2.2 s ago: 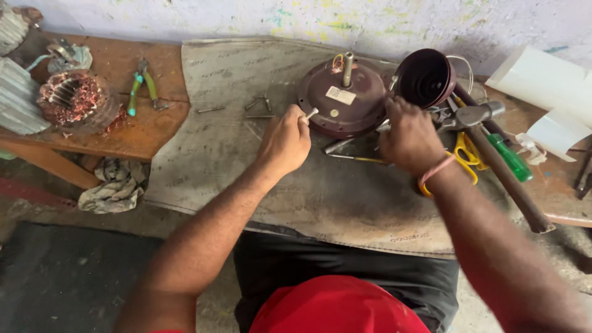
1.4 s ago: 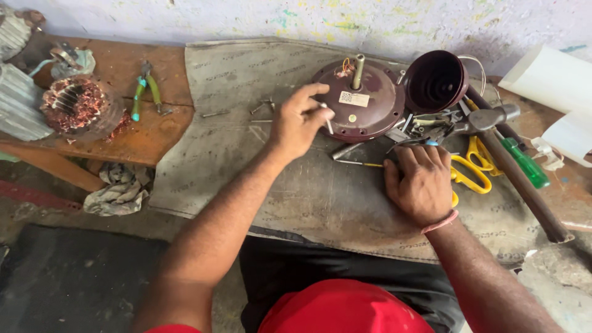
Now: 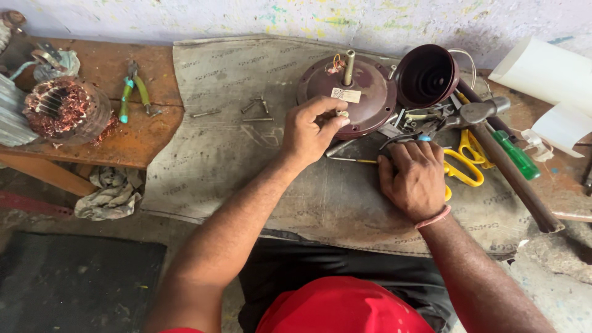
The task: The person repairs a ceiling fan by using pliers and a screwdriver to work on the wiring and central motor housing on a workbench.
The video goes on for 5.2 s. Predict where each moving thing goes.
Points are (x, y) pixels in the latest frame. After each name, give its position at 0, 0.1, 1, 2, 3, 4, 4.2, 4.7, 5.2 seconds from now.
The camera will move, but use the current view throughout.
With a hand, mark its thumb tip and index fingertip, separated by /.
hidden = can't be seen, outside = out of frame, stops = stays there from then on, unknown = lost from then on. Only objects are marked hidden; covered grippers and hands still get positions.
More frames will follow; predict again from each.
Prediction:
left hand: (346, 118)/(343, 102) (341, 119)/(338, 92) (343, 120)/(331, 117) (344, 112)/(333, 113) (342, 115)/(332, 108) (340, 114)/(337, 111) (347, 119)/(334, 104) (341, 120)/(322, 112) (339, 119)/(324, 115)

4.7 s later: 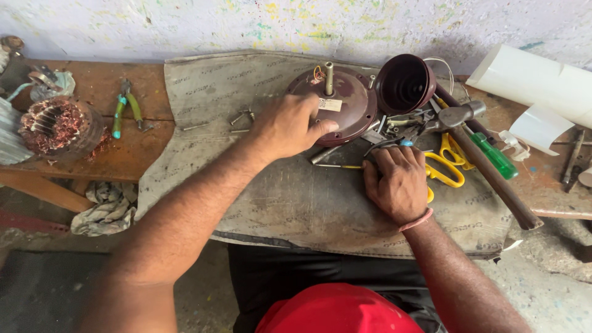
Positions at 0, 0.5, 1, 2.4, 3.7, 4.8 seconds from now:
left hand: (325, 129)/(307, 122) (323, 128)/(309, 124) (324, 124)/(317, 118) (324, 128)/(324, 125) (325, 126)/(318, 118) (320, 133)/(324, 136)

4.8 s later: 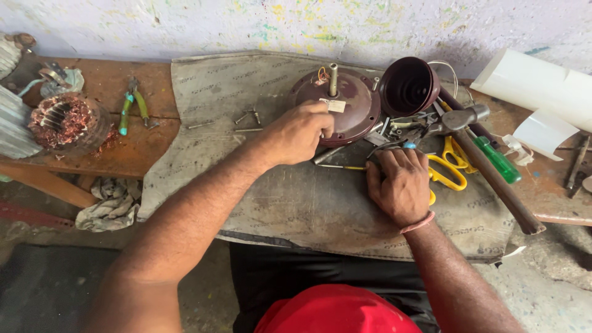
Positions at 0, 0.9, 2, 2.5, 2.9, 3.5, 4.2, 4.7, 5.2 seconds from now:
maroon fan motor housing: (336, 105) (327, 104) (325, 105) (323, 103) (324, 102) (327, 105) (322, 101) (319, 99) (330, 95)
steel bolt: hidden (317, 128) hidden hidden hidden hidden hidden hidden (349, 80)
blue-handled pliers: (387, 142) hidden (375, 181) stops
left hand: (324, 131)/(327, 134) (323, 133)/(316, 133) (317, 140)/(313, 130) (315, 138)/(314, 130) (317, 140)/(313, 130) (318, 137)/(316, 130) (297, 116)/(282, 108) (310, 37)/(298, 31) (335, 35)/(344, 24)
right hand: (370, 165)/(376, 155) (323, 141)/(324, 123) (304, 141)/(320, 129) (311, 140)/(309, 125) (304, 140)/(309, 131) (315, 138)/(311, 129) (306, 137)/(321, 128) (322, 47)/(334, 61) (387, 75)/(394, 98)

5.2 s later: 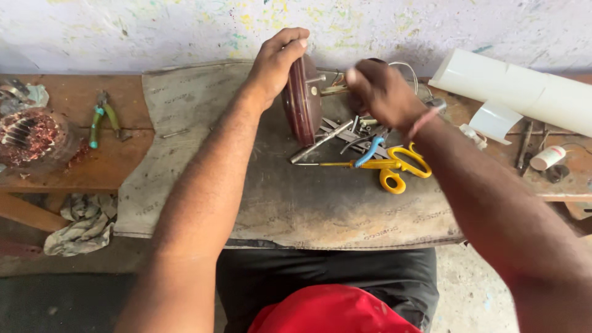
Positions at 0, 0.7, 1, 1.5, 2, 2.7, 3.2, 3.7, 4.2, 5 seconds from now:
maroon fan motor housing: (302, 98) (304, 99) (307, 109) (299, 111) (299, 113) (300, 112) (301, 101) stops
steel bolt: (316, 80) (316, 80) (314, 81) (310, 83) (300, 87) (302, 84) (290, 86) (310, 81) (324, 80) (318, 81)
blue-handled pliers: (368, 146) (349, 146) (361, 93) (246, 103) (189, 115) (189, 105) (216, 101) (282, 57) (309, 50) (303, 53)
left hand: (303, 44)/(310, 36) (309, 45)/(312, 41) (325, 81)/(318, 74) (325, 102)/(319, 61) (327, 96)/(323, 72) (323, 98)/(321, 69) (326, 109)/(292, 37) (328, 102)/(306, 42) (330, 104)/(310, 44) (332, 109)/(310, 45)
right hand: (349, 76)/(357, 97) (346, 159)/(348, 150) (424, 55)/(412, 52) (349, 95)/(356, 46) (323, 110)/(326, 63) (313, 106)/(335, 65) (318, 102)/(334, 59) (328, 0)/outside outside outside

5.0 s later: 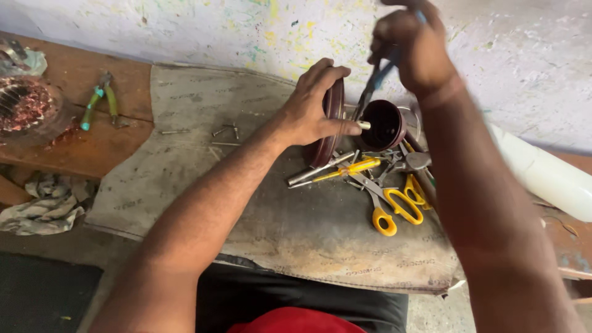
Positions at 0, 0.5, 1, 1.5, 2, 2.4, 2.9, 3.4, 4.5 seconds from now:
maroon fan motor housing: (327, 120) (335, 122) (334, 123) (333, 122) (328, 121) (332, 122) (333, 121) (326, 122) (305, 129)
steel bolt: (351, 106) (358, 111) (356, 112) (354, 112) (349, 110) (352, 113) (354, 112) (348, 114) (271, 114)
blue-handled pliers: (372, 83) (381, 89) (386, 113) (380, 115) (375, 93) (374, 83) (386, 108) (398, 116) hidden
left hand: (357, 136)/(347, 71) (362, 136)/(354, 75) (358, 140)/(350, 76) (357, 141)/(347, 75) (355, 138)/(344, 74) (357, 137)/(346, 76) (357, 137)/(347, 76) (351, 135)/(340, 74) (278, 115)/(272, 101)
right hand: (394, 27)/(388, 2) (394, 41)/(389, 23) (393, 112)/(406, 86) (396, 117)/(406, 84) (390, 68)/(391, 40) (380, 24)/(373, 21) (382, 94)/(389, 65) (406, 96)/(411, 77) (343, 207)/(355, 185)

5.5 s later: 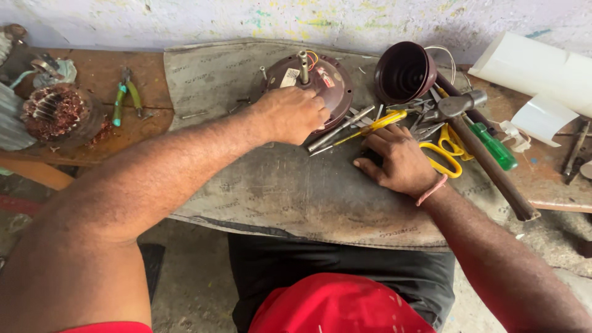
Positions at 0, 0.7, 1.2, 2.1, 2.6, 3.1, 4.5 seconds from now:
steel bolt: (264, 73) (264, 73) (264, 73) (264, 73) (263, 93) (262, 104) (262, 104)
steel bolt: (310, 118) (310, 118) (310, 118) (310, 118) (310, 118) (310, 118) (330, 82)
blue-handled pliers: hidden (410, 160) (421, 152) (388, 145) (418, 142) (381, 155) (372, 98)
left hand: (314, 125)/(313, 117) (281, 106)/(271, 99) (273, 75)/(274, 69) (275, 74)/(268, 63) (274, 94)/(266, 91) (367, 183)/(373, 180) (280, 102)/(271, 84)
right hand: (358, 165)/(368, 150) (384, 168)/(417, 152) (424, 150)/(436, 136) (391, 164)/(378, 138) (420, 146)/(404, 128) (370, 162)/(366, 140) (383, 128)/(392, 113)

